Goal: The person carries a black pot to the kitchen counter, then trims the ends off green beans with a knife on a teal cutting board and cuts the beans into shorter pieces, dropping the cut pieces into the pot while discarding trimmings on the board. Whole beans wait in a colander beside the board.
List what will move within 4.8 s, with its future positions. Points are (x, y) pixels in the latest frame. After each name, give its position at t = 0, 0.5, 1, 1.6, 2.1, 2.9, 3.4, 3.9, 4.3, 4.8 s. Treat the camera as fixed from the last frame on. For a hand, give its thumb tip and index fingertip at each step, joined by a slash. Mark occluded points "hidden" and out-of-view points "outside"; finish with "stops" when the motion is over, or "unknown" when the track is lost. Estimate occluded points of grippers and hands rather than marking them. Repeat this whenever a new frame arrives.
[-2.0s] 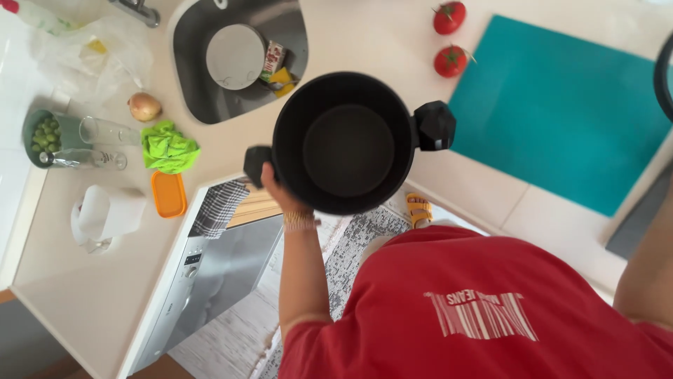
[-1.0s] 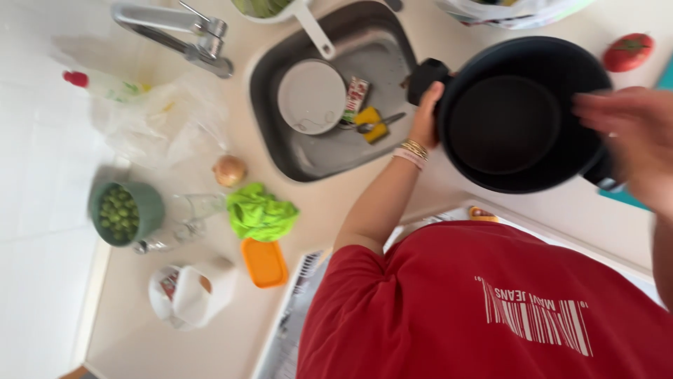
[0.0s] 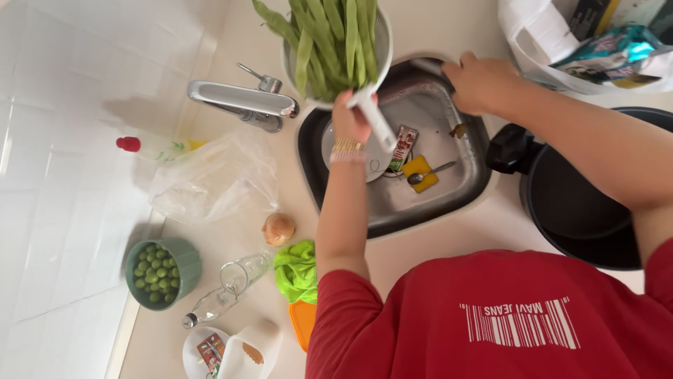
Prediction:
white colander of green beans: (336, 51) (331, 145) (339, 178) outside outside outside stops
dark-handled knife: (440, 69) (451, 119) (626, 159) outside outside outside outside outside outside outside
left hand: (348, 90)/(359, 88) (323, 189)/(334, 188) (311, 235)/(322, 232) (623, 146)/(623, 164) outside outside outside unknown
right hand: (462, 95)/(450, 65) (482, 139)/(461, 115) (658, 203)/(640, 169) outside outside outside outside outside outside outside

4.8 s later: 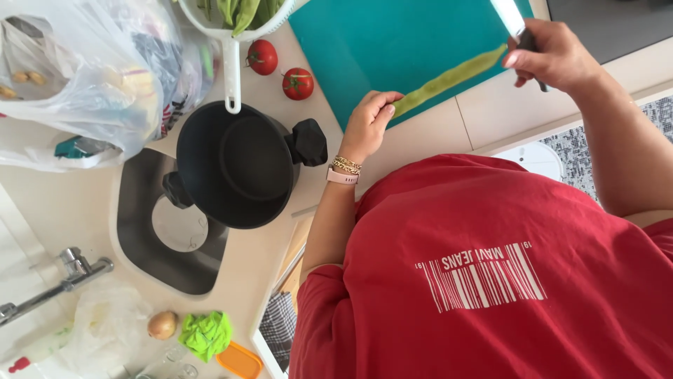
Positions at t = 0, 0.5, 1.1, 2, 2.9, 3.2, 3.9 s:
dark-handled knife: (518, 29) (494, 44) (462, 35) (455, 57) (494, 6) (424, 40) (366, 63)
long flat green bean: (450, 79) (442, 83) (403, 49) (401, 54) (392, 59) (392, 59) (362, 68)
left hand: (391, 106)/(400, 97) (391, 108)/(399, 99) (402, 88)/(410, 77) (428, 65)/(430, 60) (392, 60)/(389, 53) (331, 50)/(338, 18) (353, 55)/(354, 52)
right hand: (510, 55)/(514, 53) (492, 68)/(498, 71) (455, 63)/(486, 52) (441, 85)/(470, 73) (506, 17)/(521, 9) (435, 51)/(423, 35) (390, 69)/(361, 57)

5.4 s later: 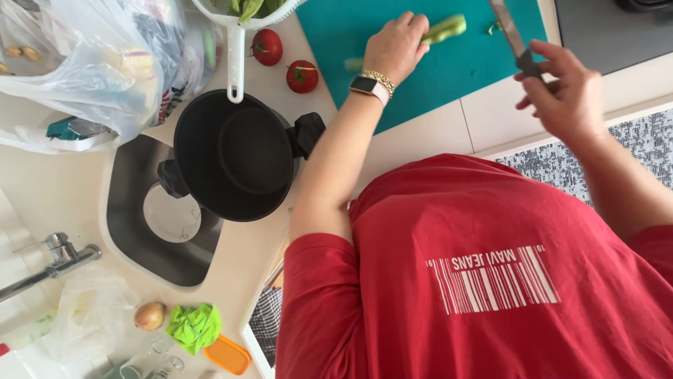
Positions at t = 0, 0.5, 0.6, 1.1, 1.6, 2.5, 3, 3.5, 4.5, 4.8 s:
dark-handled knife: (518, 48) (453, 37) (451, 35) (465, 60) (422, 47) (409, 62) (436, 85) (403, 64) (445, 100) (462, 100)
long flat green bean: (426, 38) (425, 28) (425, 28) (419, 36) (417, 33) (404, 49) (397, 59) (395, 61) (404, 51) (414, 47)
left hand: (427, 44)/(420, 32) (430, 33)/(418, 25) (430, 34)/(419, 28) (429, 47)/(412, 29) (411, 49)/(400, 48) (390, 70)/(384, 67) (399, 85)/(376, 58) (382, 78)/(375, 74) (380, 78)/(370, 75) (392, 60)/(382, 54)
right hand: (530, 79)/(536, 44) (474, 63)/(467, 43) (470, 58)/(464, 40) (487, 89)/(478, 69) (441, 72)/(431, 51) (426, 89)/(417, 67) (449, 112)/(439, 92) (420, 96)/(407, 76) (473, 124)/(454, 110) (455, 73)/(453, 30)

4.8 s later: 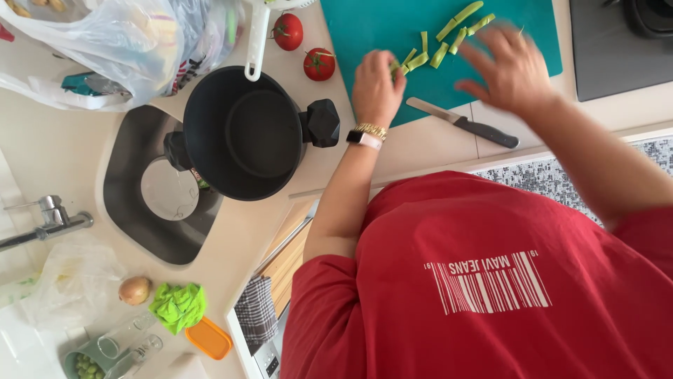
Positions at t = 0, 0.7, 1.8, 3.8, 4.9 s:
dark-handled knife: (463, 123) (463, 123) (463, 123) (457, 103) (487, 41)
long flat green bean: (421, 58) (415, 53) (247, 145) stops
left hand: (399, 68)/(390, 61) (411, 65)/(408, 47) (225, 131)/(223, 128) unknown
right hand: (457, 88)/(460, 47) (423, 56)/(425, 44) (413, 34)/(394, 15) (458, 114)/(449, 93) (507, 50)/(508, 72)

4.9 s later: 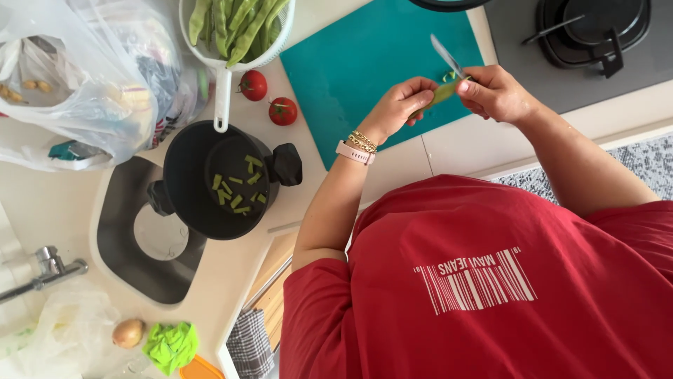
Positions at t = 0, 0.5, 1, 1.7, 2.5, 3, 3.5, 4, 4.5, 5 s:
dark-handled knife: (454, 65) (467, 58) (448, 74) (456, 50) (367, 96) (393, 112) (478, 117) (400, 94) (426, 117) (374, 108)
short flat green bean: (442, 94) (411, 70) (417, 77) (378, 87) (374, 99) (381, 103) (382, 91) (390, 82) (384, 87) (375, 90)
left hand: (431, 91)/(439, 93) (389, 65)/(400, 59) (396, 76)/(408, 70) (368, 79)/(358, 78) (362, 94)/(366, 88) (367, 96)/(367, 91) (370, 101)/(363, 93) (387, 96)/(376, 91) (385, 100)/(370, 89) (368, 108)/(358, 102)
right hand: (458, 84)/(465, 101) (471, 71)/(490, 72) (435, 100)/(459, 86) (470, 76)/(477, 55) (381, 106)/(370, 93) (418, 128)/(405, 111) (490, 139)/(483, 115) (423, 111)/(410, 96) (446, 135)/(435, 120) (399, 128)/(385, 112)

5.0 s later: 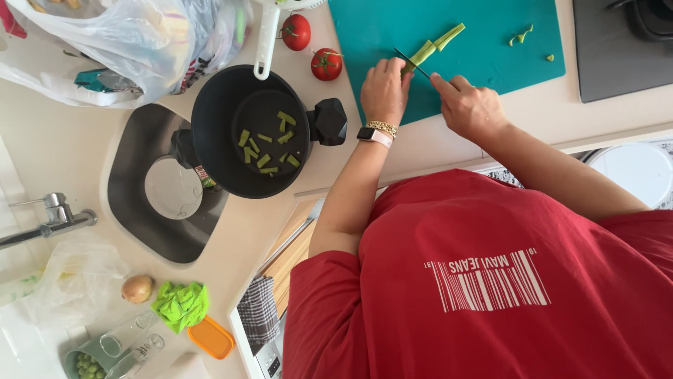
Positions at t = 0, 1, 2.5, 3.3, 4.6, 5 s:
dark-handled knife: (422, 72) (432, 29) (385, 38) (505, 76) (516, 61) (501, 58)
left hand: (411, 73)/(402, 65) (418, 61)/(400, 55) unknown
right hand: (445, 97)/(434, 77) (439, 41)/(449, 33) (386, 48)/(380, 35) (517, 51)/(498, 75) (500, 100)/(519, 73) (492, 81)/(510, 77)

